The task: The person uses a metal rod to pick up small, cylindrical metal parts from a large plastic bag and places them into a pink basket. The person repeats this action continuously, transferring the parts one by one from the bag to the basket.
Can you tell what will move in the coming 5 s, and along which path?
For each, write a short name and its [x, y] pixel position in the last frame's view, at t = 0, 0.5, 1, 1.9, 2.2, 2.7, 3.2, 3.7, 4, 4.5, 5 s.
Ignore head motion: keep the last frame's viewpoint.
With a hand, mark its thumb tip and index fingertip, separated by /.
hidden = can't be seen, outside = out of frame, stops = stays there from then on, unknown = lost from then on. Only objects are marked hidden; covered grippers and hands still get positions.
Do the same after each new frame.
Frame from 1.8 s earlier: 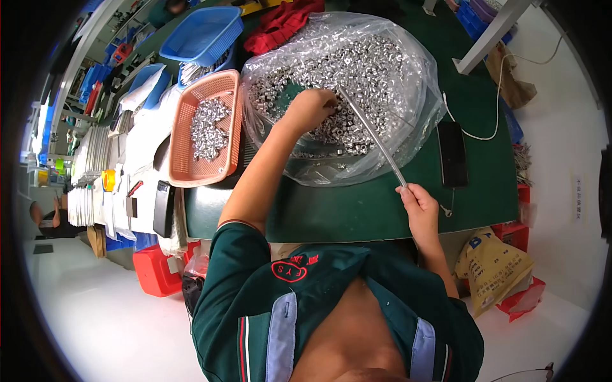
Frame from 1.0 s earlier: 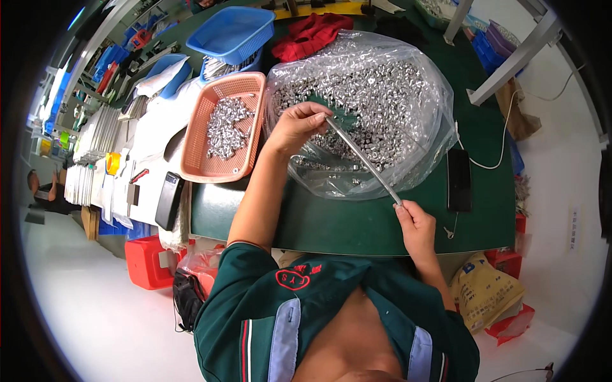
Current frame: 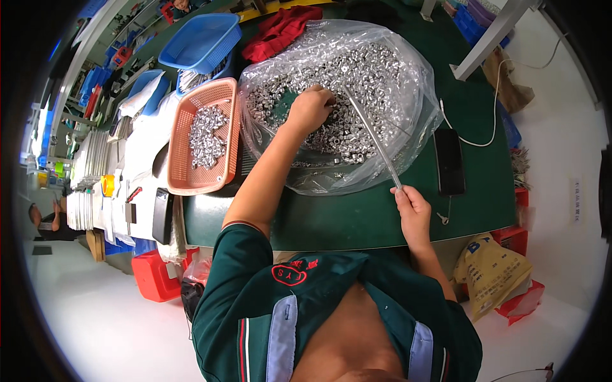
long thin metal rod: [377, 141] [354, 150] [347, 156] [221, 133] [264, 161] [371, 120] [364, 130] [361, 133] [360, 133] stops
left hand: [329, 108]/[331, 101] [294, 104]/[303, 100] [299, 112]/[304, 112] [240, 131]/[261, 135] [189, 116]/[212, 112] [318, 132]/[315, 131] [313, 133]/[318, 121] [277, 123]/[279, 111] [276, 121]/[277, 114] [292, 133]/[290, 126] [278, 118]/[279, 114]
right hand: [397, 192]/[394, 191] [389, 197]/[388, 194] [388, 199]/[391, 195] [270, 162]/[260, 136] [325, 205]/[318, 175] [394, 183]/[391, 188] [391, 189]/[389, 191] stops

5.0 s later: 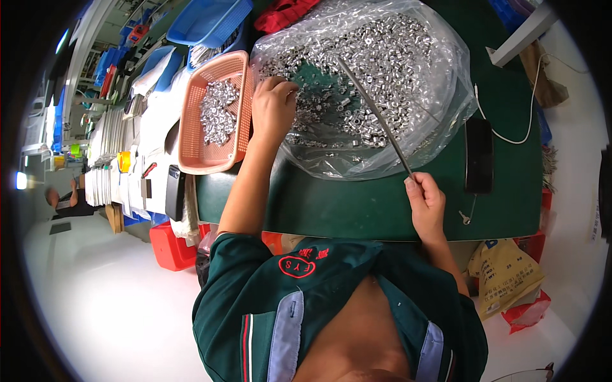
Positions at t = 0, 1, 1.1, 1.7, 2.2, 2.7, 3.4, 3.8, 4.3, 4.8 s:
long thin metal rod: [380, 116] [375, 118] [375, 118] [375, 118] [374, 119] [373, 119] [367, 123] [357, 134] [353, 134] [355, 117]
left hand: [294, 93]/[295, 88] [300, 113]/[300, 101] [302, 112]/[302, 102] [312, 112]/[307, 106] [307, 119]/[305, 109] [324, 100]/[322, 89] [290, 90]/[290, 86] [298, 97]/[297, 92] [290, 90]/[294, 84] [344, 124]/[344, 121]

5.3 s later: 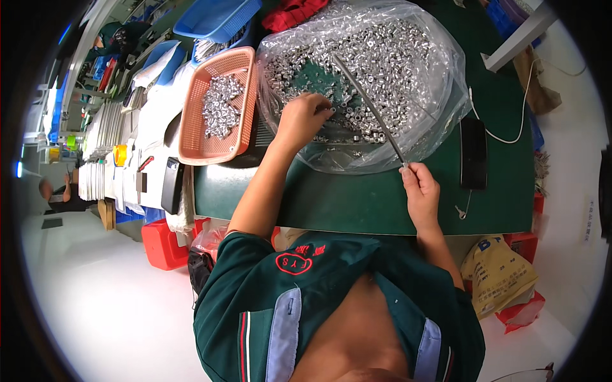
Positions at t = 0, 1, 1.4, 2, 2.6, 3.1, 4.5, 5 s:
long thin metal rod: [372, 109] [348, 128] [348, 131] [372, 109] [368, 112] [353, 120] [350, 125] [351, 126]
left hand: [329, 112]/[327, 105] [298, 88]/[300, 85] [296, 84]/[298, 84] [326, 93]/[324, 86] [308, 70]/[314, 65] [300, 77]/[306, 72] [298, 81]/[300, 76] [301, 82]/[303, 77]
right hand: [404, 169]/[404, 170] [394, 176]/[397, 174] [396, 178]/[397, 176] [404, 170]/[403, 171] [402, 172]/[404, 172] [398, 173]/[399, 173] stops

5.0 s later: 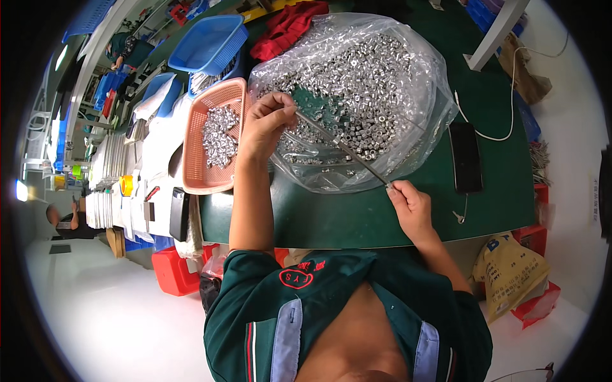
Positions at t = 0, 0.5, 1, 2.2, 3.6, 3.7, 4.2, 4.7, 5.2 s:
long thin metal rod: [342, 146] [354, 133] [361, 130] [345, 143] [364, 129] [360, 133] [350, 140] [344, 146] [344, 147]
left hand: [289, 110]/[292, 104] [326, 126]/[326, 117] [337, 116]/[336, 111] [293, 112]/[290, 107] [312, 104]/[316, 96] [305, 103]/[311, 96] [291, 105]/[295, 98] [292, 111]/[292, 103] [296, 112]/[286, 90]

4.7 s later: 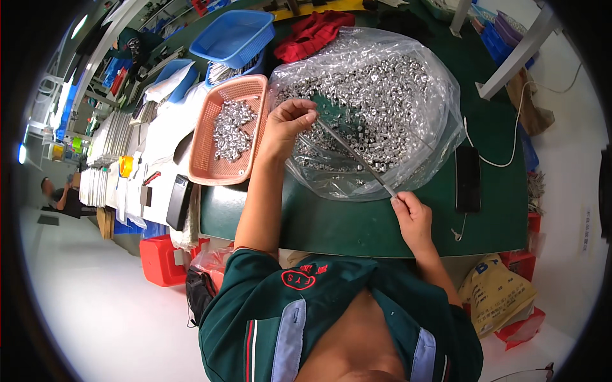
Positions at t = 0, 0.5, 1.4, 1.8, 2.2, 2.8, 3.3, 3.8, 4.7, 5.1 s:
long thin metal rod: [356, 156] [356, 157] [354, 156] [357, 155] [363, 150] [376, 143] [379, 141] [366, 145] [360, 154] [356, 157]
left hand: [312, 115]/[313, 107] [316, 117]/[308, 94] [307, 111]/[310, 105] [312, 109]/[314, 114] [313, 100]/[331, 103] [343, 111]/[342, 104] [340, 108]/[340, 99] [307, 102]/[321, 102] [321, 106]/[322, 111] [315, 115]/[316, 116]

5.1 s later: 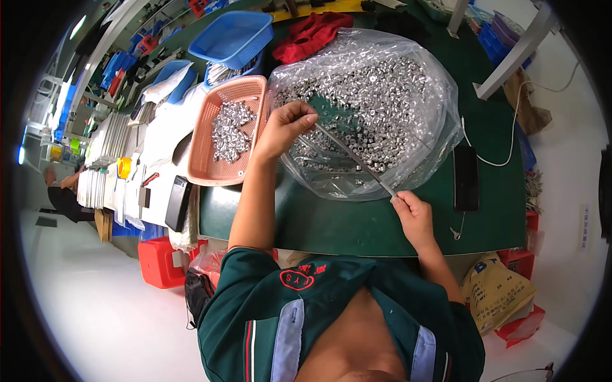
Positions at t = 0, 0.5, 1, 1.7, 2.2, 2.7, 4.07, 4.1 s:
long thin metal rod: [355, 158] [369, 147] [356, 154] [358, 154] [379, 138] hidden [354, 161] [355, 160]
left hand: [314, 116]/[314, 116] [295, 106]/[299, 107] [302, 108]/[309, 107] [346, 142]/[345, 129] [332, 123]/[330, 119] [355, 119]/[352, 114] [314, 126]/[316, 122] [318, 129]/[319, 125]

